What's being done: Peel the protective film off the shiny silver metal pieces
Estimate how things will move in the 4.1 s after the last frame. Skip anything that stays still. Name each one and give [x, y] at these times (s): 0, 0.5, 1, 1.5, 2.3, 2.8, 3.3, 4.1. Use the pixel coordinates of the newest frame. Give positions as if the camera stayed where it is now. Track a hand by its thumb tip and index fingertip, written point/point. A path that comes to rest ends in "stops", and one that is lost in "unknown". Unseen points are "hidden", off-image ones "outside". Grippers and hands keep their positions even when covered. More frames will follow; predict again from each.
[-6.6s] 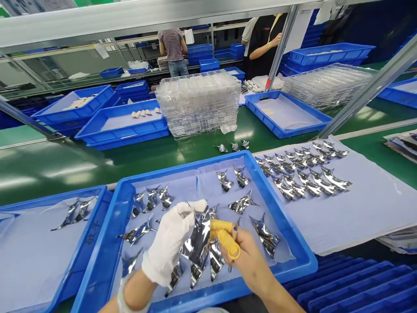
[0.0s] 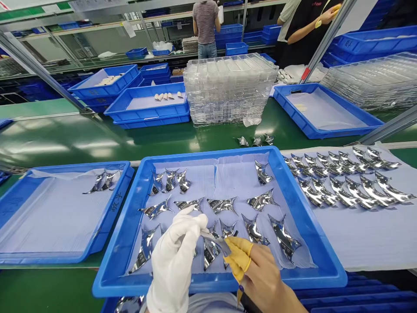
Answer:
shiny silver metal piece: [214, 239] [224, 238] [225, 244] [220, 251] [222, 263] [219, 257] [223, 260] [222, 246]
left hand: [195, 227]/[201, 222] [208, 252]/[218, 239] [208, 242]/[212, 230] [202, 239]/[202, 227] [206, 244]/[210, 239] [206, 238]/[207, 233] [209, 239]/[211, 234] [205, 231]/[204, 224]
right hand: [237, 256]/[223, 257] [233, 245]/[224, 259] [237, 254]/[222, 258] [254, 256]/[231, 230] [239, 262]/[215, 263] [235, 258]/[213, 248] [237, 254]/[218, 261] [238, 263]/[226, 259]

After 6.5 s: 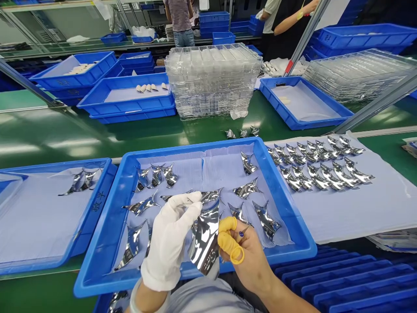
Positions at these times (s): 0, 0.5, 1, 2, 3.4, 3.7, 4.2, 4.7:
shiny silver metal piece: [205, 237] [205, 240] [207, 235] [202, 232] [185, 171] stops
shiny silver metal piece: [248, 163] [248, 163] [248, 163] [248, 163] [246, 167] [232, 208] [213, 215] [211, 218]
left hand: [198, 201]/[193, 194] [213, 223]/[213, 224] [198, 200]/[196, 200] [193, 208]/[199, 210] [237, 155]/[235, 158] [217, 195]/[216, 191] [209, 219]/[195, 196] [185, 211]/[192, 200]
right hand: [217, 235]/[219, 245] [210, 224]/[221, 238] [221, 232]/[225, 244] [221, 226]/[215, 234] [254, 198]/[243, 209] [238, 209]/[234, 226] [223, 228]/[219, 241] [220, 232]/[223, 252]

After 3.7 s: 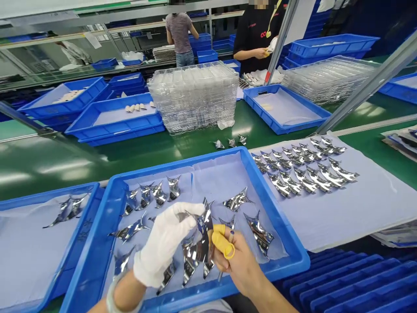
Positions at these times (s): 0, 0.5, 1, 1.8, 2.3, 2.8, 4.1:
shiny silver metal piece: [204, 231] [185, 241] [181, 245] [180, 258] [194, 247] [178, 256] [181, 267]
left hand: [195, 215]/[197, 210] [189, 242]/[177, 217] [163, 236]/[172, 222] [169, 251]/[173, 234] [177, 264]/[183, 249] [162, 233]/[173, 224] [175, 230]/[173, 221]
right hand: [214, 230]/[216, 247] [202, 251]/[197, 267] [200, 256]/[201, 279] [212, 262]/[194, 251] [210, 250]/[194, 258] [197, 266]/[201, 292] [200, 260]/[206, 274]

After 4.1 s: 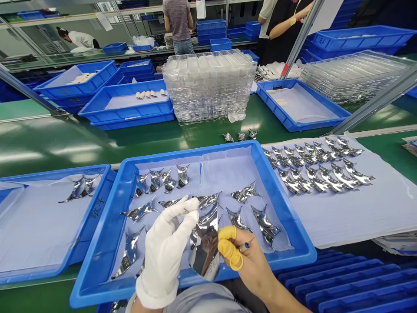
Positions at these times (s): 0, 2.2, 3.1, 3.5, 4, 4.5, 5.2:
shiny silver metal piece: [205, 243] [206, 241] [200, 236] [189, 248] [173, 239] [201, 169] [198, 173]
left hand: [191, 212]/[188, 204] [196, 205]/[195, 204] [181, 229]/[180, 224] [174, 209]/[178, 210] [146, 208]/[153, 204] [94, 236]/[110, 223] [49, 256]/[72, 239]
right hand: [218, 240]/[220, 255] [217, 239]/[221, 254] [204, 245]/[211, 265] [190, 244]/[201, 258] [171, 231]/[181, 241] [192, 175]/[197, 175] [144, 202]/[149, 200]

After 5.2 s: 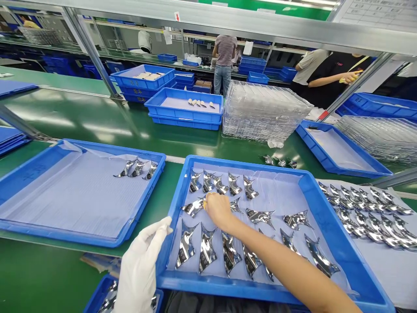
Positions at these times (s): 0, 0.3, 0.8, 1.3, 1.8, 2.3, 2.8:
shiny silver metal piece: [195, 207] [196, 218] [207, 254] [211, 271] [224, 270] [248, 284] [282, 260]
left hand: [164, 229]/[162, 219] [168, 231]/[176, 226] [206, 256]/[202, 231] [192, 247]/[198, 245] [226, 271]/[206, 235] [214, 258]/[219, 244] [259, 247]/[259, 236]
right hand: [204, 202]/[207, 201] [214, 206]/[211, 213] [227, 273]/[219, 274] [231, 305]/[221, 307] [238, 300]/outside outside/[267, 308] [305, 285]/[290, 272]

